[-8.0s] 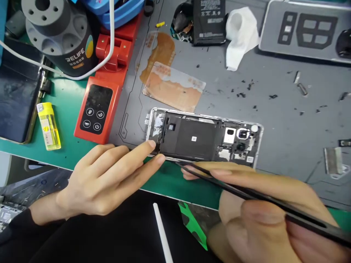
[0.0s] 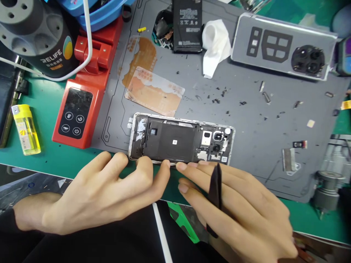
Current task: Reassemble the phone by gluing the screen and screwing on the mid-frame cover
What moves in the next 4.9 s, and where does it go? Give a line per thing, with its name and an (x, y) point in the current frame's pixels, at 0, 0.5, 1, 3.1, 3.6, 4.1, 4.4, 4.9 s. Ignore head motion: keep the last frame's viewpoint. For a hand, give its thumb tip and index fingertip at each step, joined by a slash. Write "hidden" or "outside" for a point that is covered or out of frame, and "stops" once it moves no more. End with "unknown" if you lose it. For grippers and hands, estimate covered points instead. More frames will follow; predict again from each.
black tweezers: hidden hidden hidden (266, 187) (258, 182) (255, 181) (254, 181) (257, 183)
left hand: (140, 173)/(165, 163) (132, 162)/(165, 162) (130, 161)/(164, 161) (136, 168)/(159, 161) stops

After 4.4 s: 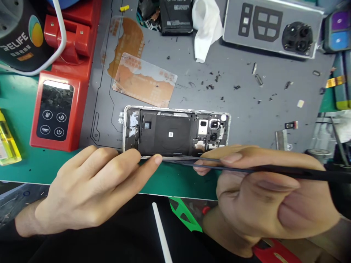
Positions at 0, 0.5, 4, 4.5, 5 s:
black tweezers: (258, 169) (261, 171) hidden (244, 181) (222, 186)
left hand: (131, 168)/(155, 157) (131, 167)/(157, 158) (122, 170)/(158, 159) (113, 172)/(134, 163) (117, 176)/(137, 162)
right hand: (271, 176)/(223, 160) (279, 177)/(227, 163) unknown

